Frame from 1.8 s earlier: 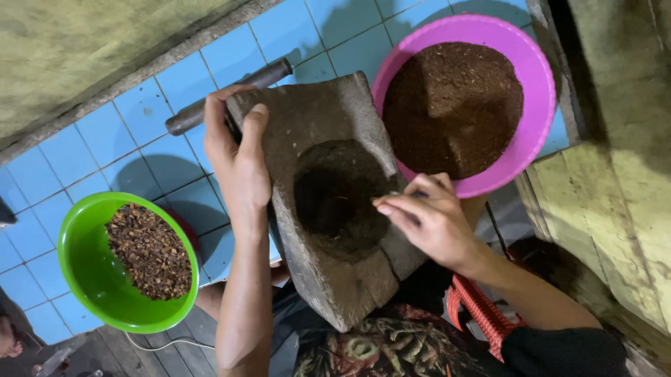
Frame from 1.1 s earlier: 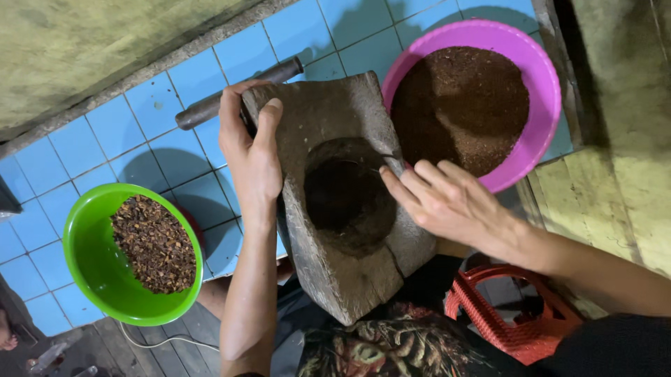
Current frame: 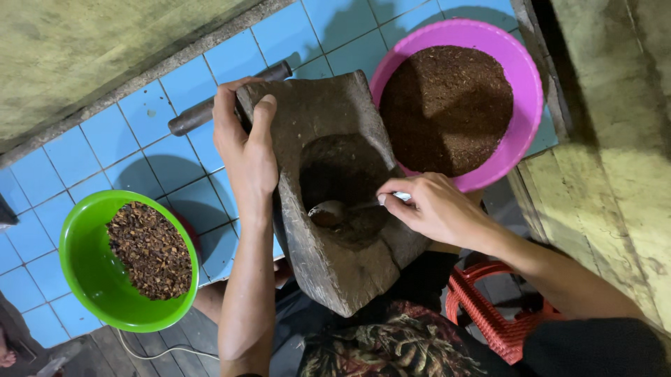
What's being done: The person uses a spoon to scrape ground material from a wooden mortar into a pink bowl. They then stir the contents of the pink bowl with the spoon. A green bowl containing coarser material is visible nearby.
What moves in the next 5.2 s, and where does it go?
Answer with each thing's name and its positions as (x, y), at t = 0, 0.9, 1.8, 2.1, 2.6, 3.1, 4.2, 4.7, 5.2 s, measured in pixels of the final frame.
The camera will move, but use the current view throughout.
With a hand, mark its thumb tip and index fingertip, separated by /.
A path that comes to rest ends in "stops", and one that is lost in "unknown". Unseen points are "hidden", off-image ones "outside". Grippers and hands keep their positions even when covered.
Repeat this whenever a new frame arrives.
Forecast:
metal spoon: (371, 204) (478, 135) (369, 218) (368, 182) (374, 168) (372, 216) (363, 173) (365, 188) (374, 198)
left hand: (269, 99)/(257, 80) (257, 103)/(255, 93) (264, 106)/(253, 88) (260, 108)/(252, 90) (258, 110)/(249, 93) (259, 108)/(251, 90) stops
right hand: (387, 203)/(382, 207) (491, 147)/(494, 137) (383, 227)/(380, 221) (383, 194)/(377, 185) (396, 184)/(389, 176) (386, 226)/(394, 227) (379, 185)/(369, 177) (375, 192)/(374, 189) (396, 195)/(392, 196)

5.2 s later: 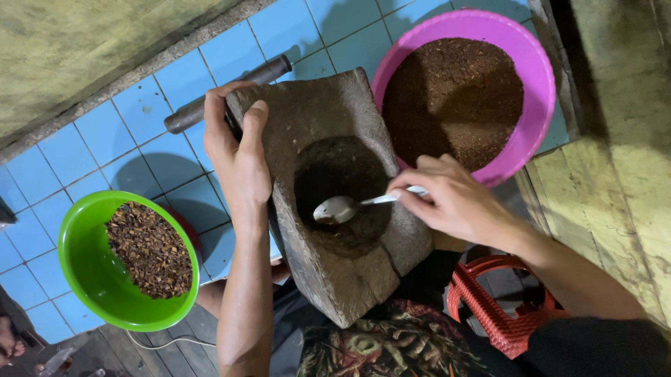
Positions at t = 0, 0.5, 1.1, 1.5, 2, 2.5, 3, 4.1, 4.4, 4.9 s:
metal spoon: (377, 200) (508, 109) (397, 204) (370, 216) (379, 201) (369, 199) (378, 174) (369, 209) (373, 174) (373, 194)
right hand: (400, 197)/(396, 197) (538, 122)/(549, 117) (414, 210)/(418, 200) (382, 224)/(386, 220) (392, 204)/(395, 201) (383, 203)/(377, 197) (401, 190)/(389, 180) (382, 216)/(382, 213) (389, 185)/(384, 176) (389, 200)/(386, 200)

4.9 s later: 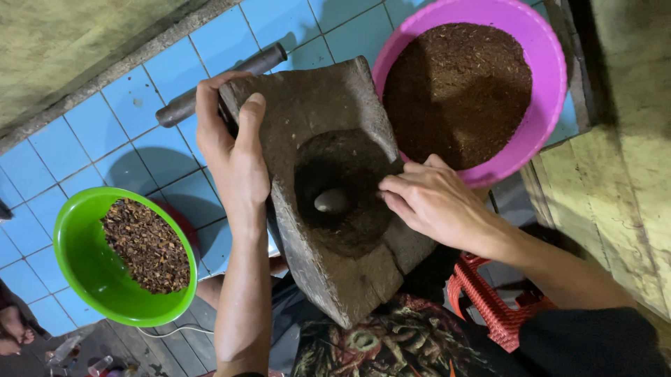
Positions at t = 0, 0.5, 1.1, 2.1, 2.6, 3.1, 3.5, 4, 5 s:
wooden block mortar: (337, 192) (342, 187) (350, 184) (330, 192) (330, 195) (326, 194) (326, 191) (331, 193) (334, 193)
metal spoon: (373, 191) (410, 170) (473, 147) (371, 195) (366, 193) (373, 206) (517, 104) (371, 181) (377, 191)
left hand: (258, 103)/(246, 80) (263, 100)/(251, 77) (268, 92)/(261, 79) (248, 109)/(236, 86) (247, 111)/(237, 87) (241, 109)/(231, 87) (240, 105)/(239, 91) (245, 103)/(244, 89) (253, 108)/(242, 82)
right hand: (390, 197)/(387, 197) (438, 172)/(433, 172) (504, 156)/(506, 152) (384, 199)/(385, 193) (380, 199)/(381, 196) (385, 202)/(383, 202) (553, 114)/(550, 117) (399, 194)/(379, 180) (404, 200)/(394, 191)

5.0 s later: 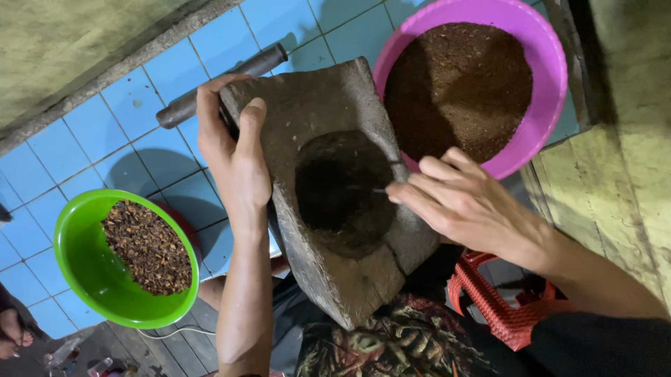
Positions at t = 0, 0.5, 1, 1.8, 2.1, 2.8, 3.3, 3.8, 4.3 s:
metal spoon: (382, 191) (392, 184) (372, 187) (367, 182) (366, 193) (360, 179) (364, 180) (373, 184) (422, 179)
right hand: (408, 200)/(398, 191) (423, 182)/(406, 176) (391, 185)/(383, 184) (382, 199)/(376, 184) (385, 208)/(376, 197) (377, 179)/(367, 174) (385, 191)/(375, 180) (390, 184)/(378, 171) (451, 178)/(437, 169)

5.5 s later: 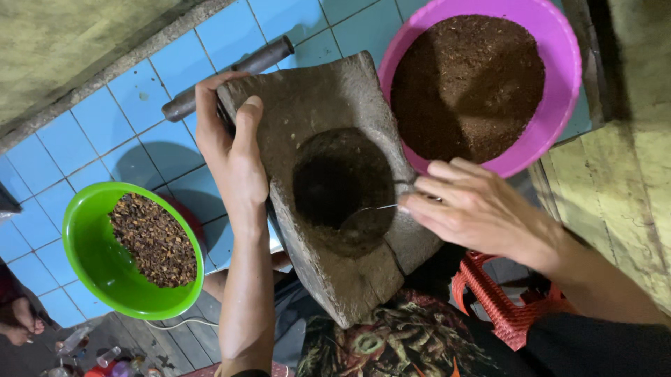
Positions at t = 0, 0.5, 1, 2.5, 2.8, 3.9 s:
metal spoon: (392, 206) (388, 199) (381, 195) (370, 177) (361, 171) (456, 139)
right hand: (416, 209)/(411, 198) (428, 193)/(403, 188) (417, 186)/(398, 186) (390, 182)/(377, 173) (377, 173)/(367, 170) (477, 146)/(464, 138)

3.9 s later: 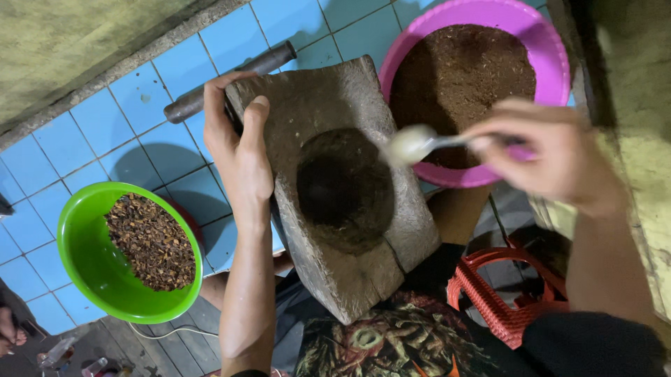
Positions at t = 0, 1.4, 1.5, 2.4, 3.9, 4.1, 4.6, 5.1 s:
wooden block mortar: (340, 190) (357, 182) (357, 183) (354, 185) (310, 201) (289, 211) (272, 228) (269, 230)
metal spoon: (453, 140) (374, 164) (372, 166) (373, 179) (412, 182) (371, 199) (336, 205) (238, 68)
left hand: (258, 101)/(256, 84) (281, 93)/(275, 74) (280, 94)/(274, 75) (278, 97)/(273, 79) (218, 118)/(215, 97) (185, 141)/(185, 124) (156, 179)/(148, 147) (259, 306)/(230, 271)
right hand: (474, 147)/(461, 139) (410, 160)/(383, 157) (403, 167)/(381, 164) (397, 181)/(394, 181) (419, 196)/(411, 186) (383, 212)/(378, 203) (348, 225)/(344, 217) (254, 90)/(260, 79)

